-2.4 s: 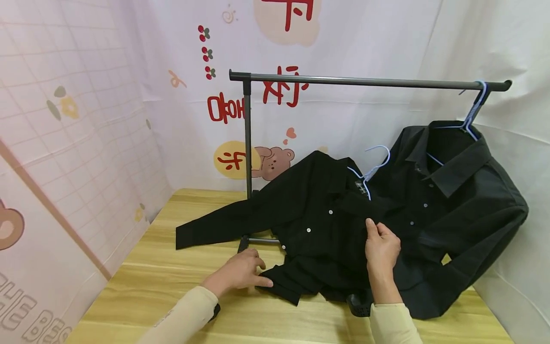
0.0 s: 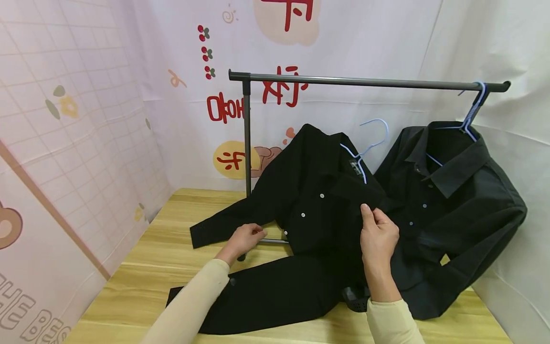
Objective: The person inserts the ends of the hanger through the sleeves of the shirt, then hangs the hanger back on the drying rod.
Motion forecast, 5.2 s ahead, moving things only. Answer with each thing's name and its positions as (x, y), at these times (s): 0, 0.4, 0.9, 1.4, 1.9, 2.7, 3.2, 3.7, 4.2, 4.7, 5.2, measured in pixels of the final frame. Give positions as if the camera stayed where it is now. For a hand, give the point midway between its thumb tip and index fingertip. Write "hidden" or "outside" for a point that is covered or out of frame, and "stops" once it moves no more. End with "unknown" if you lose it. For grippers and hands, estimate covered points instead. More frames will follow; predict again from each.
black shirt with white buttons: (316, 215) (318, 216) (315, 216) (308, 226) (306, 236) (297, 227) (297, 241) stops
light blue hanger: (358, 158) (359, 157) (366, 165) (369, 174) (370, 182) (378, 183) (374, 185) (374, 188) (379, 185) (370, 185) (364, 181)
left hand: (265, 233) (287, 230) (274, 211) unknown
right hand: (368, 218) (368, 218) (371, 221) (370, 226) (371, 232) (375, 233) (373, 235) (374, 237) (378, 235) (372, 235) (367, 231)

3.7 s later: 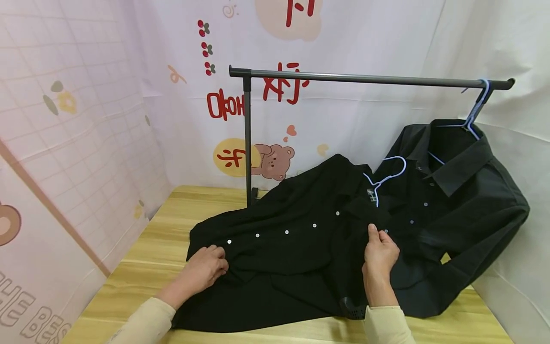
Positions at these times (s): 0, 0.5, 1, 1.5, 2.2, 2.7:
black shirt with white buttons: (297, 241) (297, 239) (299, 243) (299, 242) (291, 221) (275, 201)
light blue hanger: (376, 186) (380, 184) (372, 184) (366, 180) (334, 126) (294, 88)
left hand: (223, 268) (184, 236) (229, 201) (249, 169) stops
right hand: (375, 235) (379, 233) (373, 234) (368, 230) (350, 179) (321, 135)

